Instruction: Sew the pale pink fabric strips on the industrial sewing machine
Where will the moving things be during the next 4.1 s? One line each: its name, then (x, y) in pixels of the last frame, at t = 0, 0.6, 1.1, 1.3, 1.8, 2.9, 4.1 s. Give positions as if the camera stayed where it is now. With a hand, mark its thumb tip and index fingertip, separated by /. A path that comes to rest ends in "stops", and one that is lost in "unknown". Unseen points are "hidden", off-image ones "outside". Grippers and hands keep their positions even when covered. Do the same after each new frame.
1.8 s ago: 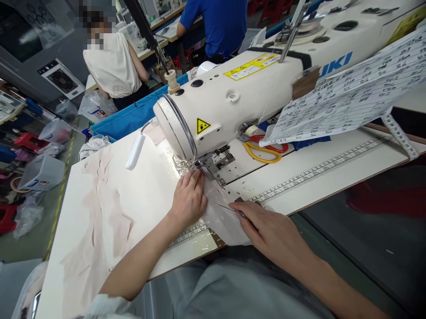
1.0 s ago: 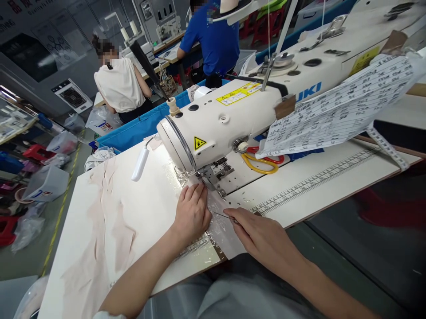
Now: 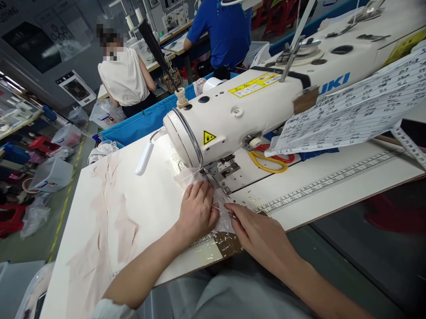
wooden-handled metal awl: (229, 211) (253, 216) (263, 211) (261, 208) (247, 221) (212, 190) (161, 215)
pale pink fabric strip: (219, 206) (220, 200) (216, 196) (212, 194) (187, 176) (178, 164) (167, 151)
pale pink fabric strip: (124, 227) (124, 227) (124, 227) (124, 227) (124, 227) (124, 227) (203, 273)
left hand: (214, 202)/(214, 187) (215, 202)/(213, 186) (214, 202)/(213, 187) (215, 202)/(214, 188) (212, 198)/(209, 184) (201, 190)/(203, 177) (200, 303)/(207, 291)
right hand: (237, 215)/(226, 208) (252, 217)/(244, 210) (261, 216)/(251, 201) (260, 214)/(253, 199) (244, 220)/(233, 212) (214, 201)/(209, 193) (152, 221)/(151, 219)

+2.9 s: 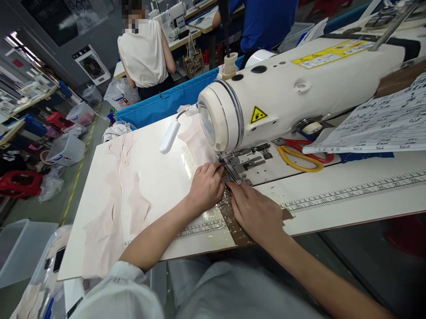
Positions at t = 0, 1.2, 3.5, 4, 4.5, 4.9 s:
wooden-handled metal awl: (232, 180) (177, 198) hidden hidden (311, 270) (299, 250)
pale pink fabric strip: (201, 149) (193, 131) stops
pale pink fabric strip: (138, 205) (217, 259) (251, 224) (251, 218) (250, 206) (249, 202)
left hand: (219, 180)/(223, 167) (221, 284)/(222, 274) (231, 184)/(224, 167) (235, 193)/(231, 177) stops
right hand: (234, 191)/(229, 183) (168, 202)/(166, 200) unknown

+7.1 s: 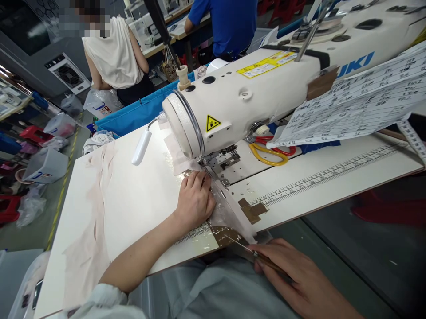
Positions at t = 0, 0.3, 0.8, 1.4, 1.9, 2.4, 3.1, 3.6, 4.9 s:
wooden-handled metal awl: (260, 256) (275, 259) (288, 257) (272, 259) (247, 268) (227, 188) (220, 185) (218, 184) hidden
pale pink fabric strip: (228, 210) (230, 206) (234, 209) (235, 213) (236, 214) (225, 207) (223, 204) (221, 204) (237, 215)
left hand: (209, 191)/(211, 177) (210, 191)/(211, 177) (208, 187)/(207, 174) (202, 181)/(206, 175) (201, 170)/(202, 172) (202, 169)/(200, 174) (202, 168)/(200, 173) (201, 170)/(199, 173) (204, 182)/(208, 175)
right hand: (262, 258)/(246, 252) (290, 262)/(266, 245) (290, 260)/(273, 251) (266, 257)/(254, 251) (258, 263)/(232, 256) (236, 193)/(226, 184) (228, 191)/(219, 182) (228, 192)/(219, 182) unknown

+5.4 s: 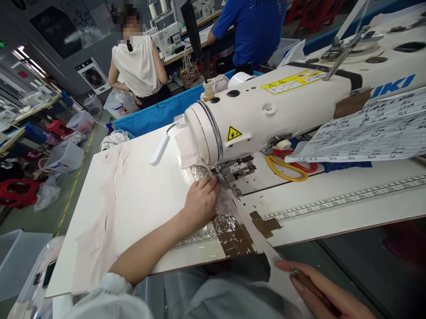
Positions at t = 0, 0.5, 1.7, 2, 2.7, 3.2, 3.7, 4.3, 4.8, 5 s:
wooden-handled metal awl: hidden (273, 258) (254, 218) (249, 212) (243, 205) (225, 227) (239, 199) (233, 194) stops
pale pink fabric strip: (248, 225) (250, 243) (236, 230) (233, 228) (231, 224) (214, 226) (220, 206) stops
left hand: (215, 193)/(219, 182) (211, 193)/(220, 182) (211, 191)/(221, 184) (209, 189)/(219, 180) (211, 190)/(215, 178) (212, 180)/(213, 179) (207, 176)/(208, 180) stops

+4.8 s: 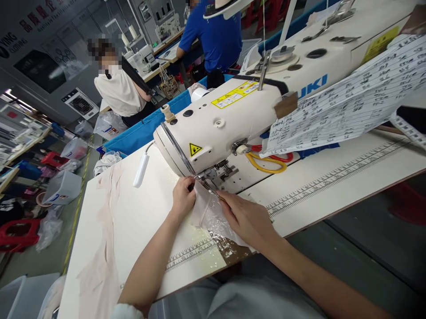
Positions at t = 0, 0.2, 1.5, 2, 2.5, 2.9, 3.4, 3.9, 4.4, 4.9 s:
wooden-handled metal awl: (220, 198) (220, 197) (253, 242) (256, 245) (245, 231) (239, 225) (232, 220) (224, 212) (227, 218) (252, 215)
pale pink fabric strip: (210, 214) (210, 213) (227, 231) (229, 233) (229, 231) (228, 230) (228, 230) (219, 218) (219, 215) (224, 210)
left hand: (197, 185)/(199, 186) (196, 185)/(198, 187) (197, 196)/(208, 191) (204, 202)/(210, 189) (205, 202)/(208, 186) (209, 207)/(211, 189) (213, 211)/(213, 192) (206, 202)/(206, 186) (211, 205)/(213, 192) (215, 208)/(213, 193)
right hand: (224, 200)/(217, 193) (225, 200)/(217, 193) (257, 242)/(244, 237) (264, 248)/(247, 235) (258, 237)/(242, 227) (251, 228)/(238, 220) (247, 225)/(231, 221) (235, 216)/(225, 212) (235, 224)/(228, 222) (253, 219)/(246, 215)

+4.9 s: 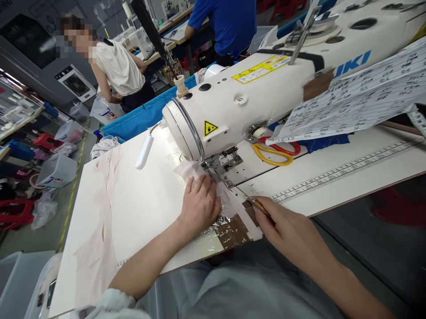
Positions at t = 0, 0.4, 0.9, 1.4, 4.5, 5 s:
pale pink fabric strip: (226, 198) (225, 194) (222, 190) (215, 185) hidden hidden
right hand: (256, 208)/(249, 204) (259, 208)/(250, 204) (258, 209)/(250, 202) (252, 208)/(245, 194) unknown

